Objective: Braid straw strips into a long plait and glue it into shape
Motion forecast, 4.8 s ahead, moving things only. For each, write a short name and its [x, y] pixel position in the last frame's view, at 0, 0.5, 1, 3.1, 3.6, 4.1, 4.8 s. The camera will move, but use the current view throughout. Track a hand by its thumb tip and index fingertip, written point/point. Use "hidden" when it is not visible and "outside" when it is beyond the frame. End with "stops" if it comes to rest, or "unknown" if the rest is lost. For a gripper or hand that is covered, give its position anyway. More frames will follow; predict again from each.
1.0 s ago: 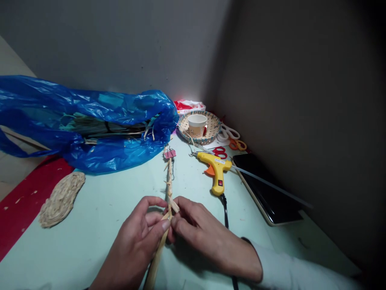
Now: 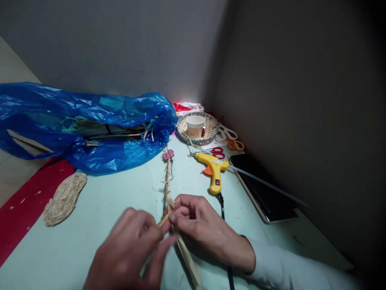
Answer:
braided straw plait: [168, 195] [166, 196] [166, 192] hidden hidden [143, 132] [166, 149]
left hand: [165, 227]/[162, 237] [170, 213]/[168, 229] [171, 214]/[175, 219] unknown
right hand: [166, 221]/[171, 223] [174, 216]/[179, 231] [166, 248]/[164, 254] [166, 158]/[168, 152] [166, 157]/[170, 151] [166, 157]/[172, 153] [167, 157]/[172, 154]

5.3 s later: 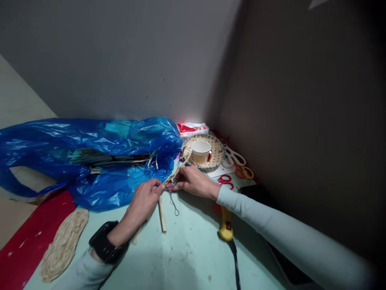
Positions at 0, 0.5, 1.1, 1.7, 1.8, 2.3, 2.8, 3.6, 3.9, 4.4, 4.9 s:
left hand: [167, 184]/[164, 185] [168, 189]/[164, 188] [169, 189]/[165, 189] [174, 193]/[168, 203] [176, 194]/[173, 204] [182, 203]/[182, 202] [178, 207]/[178, 206] [181, 231]/[183, 236] [175, 198]/[177, 197] [181, 205]/[175, 215] [178, 208]/[179, 210]
right hand: [172, 189]/[177, 185] [173, 189]/[178, 184] [170, 189]/[178, 184] [172, 189]/[175, 183] [173, 188]/[174, 183] [183, 199]/[182, 209] [178, 202]/[177, 216] [177, 206]/[173, 217] [177, 206]/[170, 220] [183, 212]/[182, 221] [168, 225]/[169, 224]

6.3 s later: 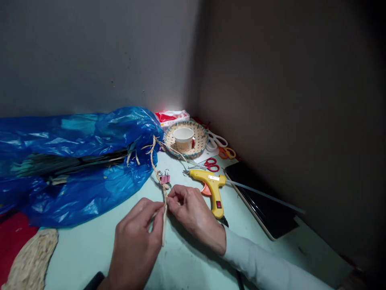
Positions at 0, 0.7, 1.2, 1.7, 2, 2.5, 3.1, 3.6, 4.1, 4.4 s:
left hand: [164, 207]/[168, 209] [162, 197]/[163, 201] [174, 200]/[168, 213] [171, 203]/[172, 205] [170, 203]/[172, 204] [172, 202]/[173, 205] [171, 203]/[167, 209] [171, 198]/[165, 207] [172, 201]/[163, 208] [173, 204]/[164, 206]
right hand: [171, 200]/[169, 206] [170, 202]/[165, 204] [175, 204]/[175, 213] [163, 221]/[164, 223] [176, 206]/[174, 207] [172, 201]/[169, 201] [170, 205]/[171, 209] [173, 205]/[172, 212] [170, 209]/[174, 212] [170, 214]/[173, 210]

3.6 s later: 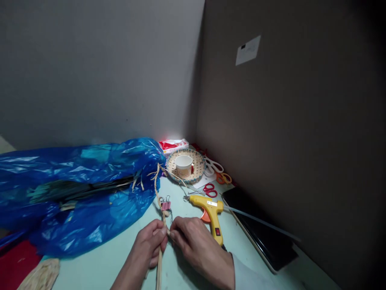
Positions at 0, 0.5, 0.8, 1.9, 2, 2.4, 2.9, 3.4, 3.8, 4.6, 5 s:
braided straw plait: [160, 205] [159, 205] [160, 205] [158, 187] [158, 186] [157, 184] [159, 178] [159, 209] [161, 207] stops
single straw strip: hidden hidden hidden hidden hidden [85, 198] [107, 199] [179, 220] [202, 228] [182, 233] [183, 228]
left hand: [171, 224]/[166, 235] [173, 228]/[164, 236] [174, 231]/[165, 234] [167, 217]/[170, 214] [168, 219]/[171, 217] [171, 227]/[174, 228] [171, 220]/[173, 221] [169, 224]/[166, 235] [171, 228]/[170, 236] [172, 229]/[170, 234] [176, 232]/[174, 235]
right hand: [174, 232]/[172, 240] [171, 236]/[174, 240] [170, 241]/[173, 237] [120, 205]/[120, 205] [117, 203]/[118, 202] [113, 202]/[113, 197] [125, 202]/[126, 205] [187, 231]/[179, 237] [209, 231]/[203, 238] [176, 238]/[182, 244] [178, 230]/[180, 246]

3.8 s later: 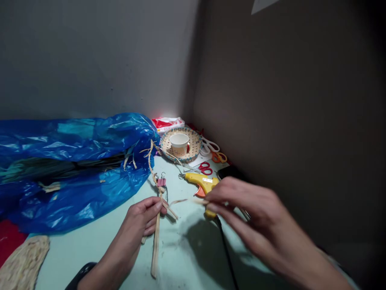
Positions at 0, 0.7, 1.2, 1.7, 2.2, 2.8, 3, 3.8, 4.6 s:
single straw strip: [202, 201] [179, 207] [180, 202] [180, 204] [179, 203] [173, 218] [169, 216] [177, 208] hidden
right hand: [211, 203]/[203, 210] [173, 211]/[178, 216] [175, 204]/[177, 218] [175, 206]/[180, 218] [175, 205]/[179, 217] [186, 235]/[194, 245] [171, 217]/[170, 228] [171, 203]/[177, 213] [165, 222]/[160, 222]

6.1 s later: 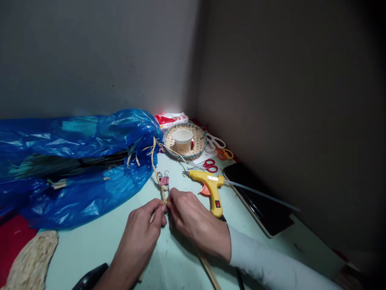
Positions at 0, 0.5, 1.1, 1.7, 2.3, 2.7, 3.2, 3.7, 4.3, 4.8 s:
left hand: [167, 205]/[166, 221] [165, 213]/[166, 224] [167, 205]/[166, 212] [172, 203]/[170, 214] [172, 203]/[175, 207] [174, 208]/[178, 204] [173, 208]/[166, 197] [171, 223]/[173, 214] [167, 206]/[165, 201] [176, 206]/[169, 212]
right hand: [171, 206]/[170, 211] [172, 202]/[168, 207] [170, 200]/[170, 204] [174, 204]/[175, 208] [164, 223]/[165, 221] [171, 199]/[169, 207] [171, 205]/[171, 214] [171, 205]/[170, 216] [172, 206]/[168, 217] [178, 208]/[180, 218]

